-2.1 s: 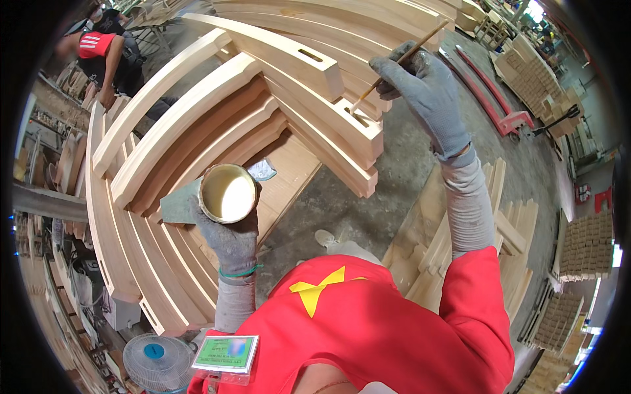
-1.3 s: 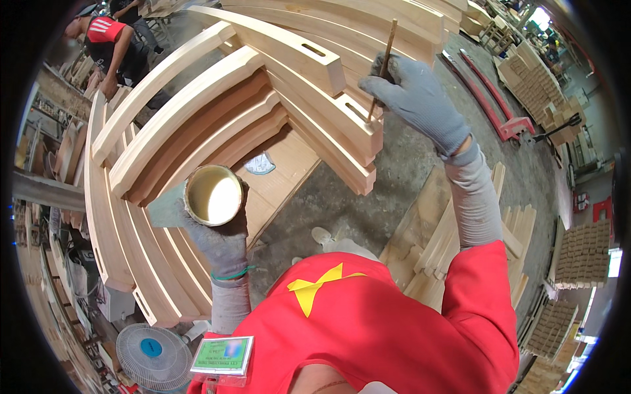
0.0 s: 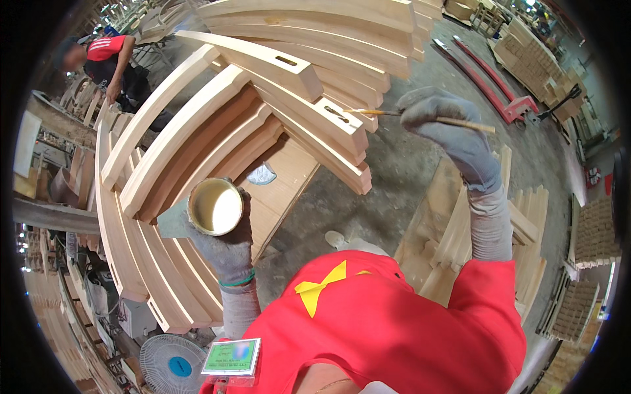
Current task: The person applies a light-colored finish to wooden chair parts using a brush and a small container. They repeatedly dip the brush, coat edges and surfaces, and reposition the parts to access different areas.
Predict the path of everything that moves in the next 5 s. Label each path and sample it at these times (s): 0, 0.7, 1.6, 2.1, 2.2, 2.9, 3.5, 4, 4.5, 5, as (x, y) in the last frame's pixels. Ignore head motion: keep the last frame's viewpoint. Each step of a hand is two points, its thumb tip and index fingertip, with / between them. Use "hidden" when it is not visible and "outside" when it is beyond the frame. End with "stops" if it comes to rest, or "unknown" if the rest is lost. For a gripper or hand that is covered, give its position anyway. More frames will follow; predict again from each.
small round container of finish: (215, 207) (214, 206) (260, 186) (257, 203) (247, 205) (243, 264) (256, 267) (272, 315) (261, 304) (262, 322)
thin wooden-handled brush: (422, 117) (392, 95) (359, 168) (337, 184) (359, 173) hidden hidden hidden hidden hidden
flat gray-green scraper sheet: (175, 221) (173, 221) (207, 185) (207, 187) (199, 194) (210, 264) (226, 280) (249, 336) (235, 326) (239, 348)
left hand: (235, 202)/(202, 188) (205, 209)/(198, 187) (215, 192)/(246, 166) (210, 204)/(248, 178) (208, 208)/(241, 183) (221, 263)/(236, 247) (277, 259)/(252, 254) (272, 317)/(262, 301) (245, 313)/(243, 296) (247, 337)/(243, 318)
right hand: (415, 126)/(411, 120) (405, 89)/(397, 90) (338, 177)/(347, 166) (337, 199)/(326, 188) (362, 193)/(347, 178) (351, 159)/(367, 143) (330, 161)/(340, 147) (329, 160)/(342, 144) (331, 159)/(337, 146) (328, 161)/(333, 150)

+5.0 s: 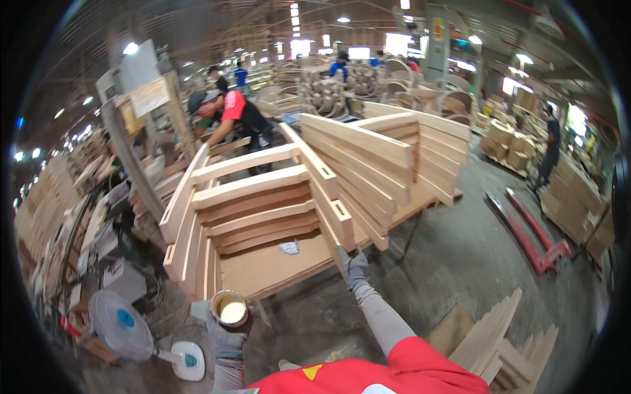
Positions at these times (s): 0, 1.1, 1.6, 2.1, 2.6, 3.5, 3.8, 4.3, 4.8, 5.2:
small round container of finish: (230, 309) (231, 316) (233, 316) (236, 319) (233, 321) stops
flat gray-green scraper sheet: (200, 310) (201, 318) (204, 317) (206, 320) (204, 322) (204, 326) (202, 327) (202, 328) (205, 328) (207, 324)
left hand: (213, 308)/(222, 298) (214, 314)/(222, 303) (219, 314)/(228, 302) (218, 316)/(229, 305) (222, 320)/(225, 306) (214, 320)/(231, 309) (216, 325)/(227, 311) (232, 327)/(225, 314) (221, 325)/(230, 315) (217, 320)/(233, 312)

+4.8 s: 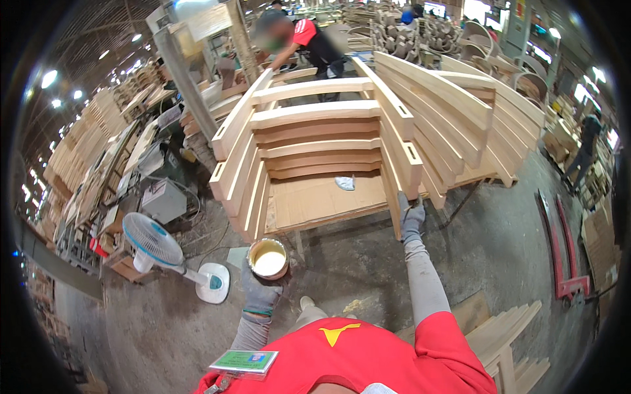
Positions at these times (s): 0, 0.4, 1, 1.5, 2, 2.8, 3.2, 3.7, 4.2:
left hand: (256, 256)/(267, 246) (252, 250)/(271, 243) (252, 250)/(270, 242) (270, 257)/(268, 244) (256, 253)/(270, 245) (256, 260)/(268, 250) (254, 260)/(268, 251) (255, 258)/(268, 249) (259, 258)/(274, 247)

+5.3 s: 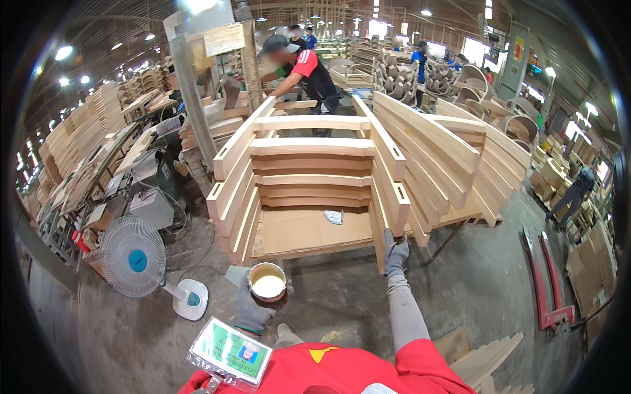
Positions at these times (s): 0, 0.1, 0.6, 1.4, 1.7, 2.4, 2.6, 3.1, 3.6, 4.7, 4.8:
left hand: (249, 276)/(265, 269) (248, 275)/(265, 267) (245, 275)/(265, 266) (264, 284)/(267, 269) (255, 280)/(271, 271) (252, 281)/(272, 272) (250, 278)/(271, 271) (248, 279)/(267, 272) (263, 288)/(271, 274) (250, 282)/(272, 274) (251, 281)/(273, 273)

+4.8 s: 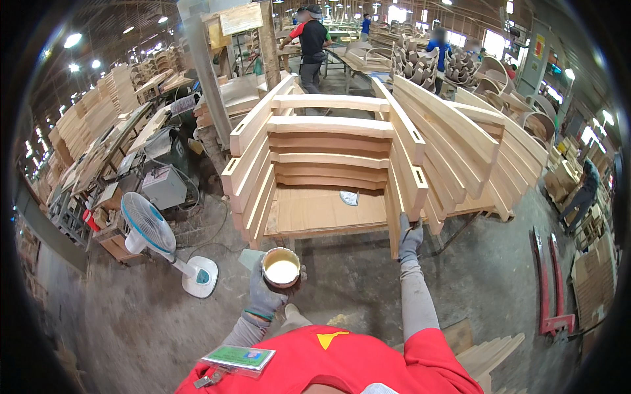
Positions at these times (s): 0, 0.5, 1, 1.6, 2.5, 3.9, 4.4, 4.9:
small round container of finish: (281, 268) (282, 268) (282, 267) (281, 268) (281, 269) (285, 266) (250, 244) (212, 190)
flat gray-green scraper sheet: (250, 259) (251, 258) (251, 258) (251, 259) (251, 260) (254, 255) (218, 239) (205, 207)

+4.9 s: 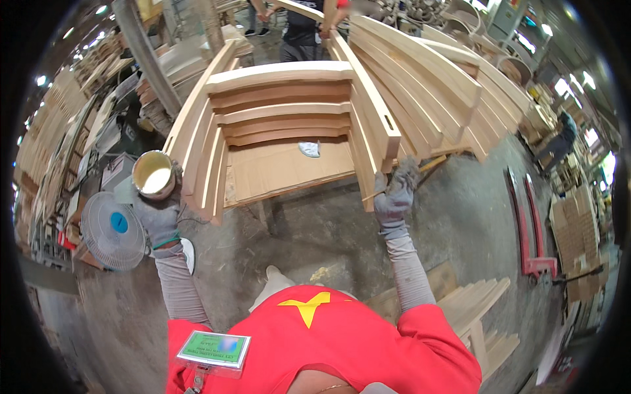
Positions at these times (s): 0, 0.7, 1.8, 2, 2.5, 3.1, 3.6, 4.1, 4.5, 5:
small round container of finish: (155, 175) (162, 143) (164, 187) (167, 178) (168, 177) (171, 209) (169, 203) (166, 203) (170, 204) (171, 203)
thin wooden-handled brush: (404, 178) hidden (193, 147) (196, 142) (213, 141) (184, 125) (179, 124) (174, 127) (179, 132) (178, 133)
flat gray-green scraper sheet: (151, 199) (131, 157) (129, 205) (132, 206) (140, 216) (147, 239) (146, 230) stops
left hand: (142, 180)/(150, 161) (149, 145)/(164, 129) (139, 198)/(151, 176) (141, 200)/(150, 174) (148, 204)/(148, 184) (182, 207)/(158, 219) (173, 204)/(156, 210) (176, 197)/(153, 205) (174, 201)/(157, 210) (180, 199)/(157, 211)
right hand: (382, 174)/(405, 161) (413, 124)/(415, 107) (195, 155)/(188, 146) (202, 139)/(196, 133) (211, 146)/(208, 141) (180, 122)/(179, 124) (173, 128)/(176, 128) (168, 135)/(174, 134) (175, 144)/(179, 140) (175, 146)/(178, 144)

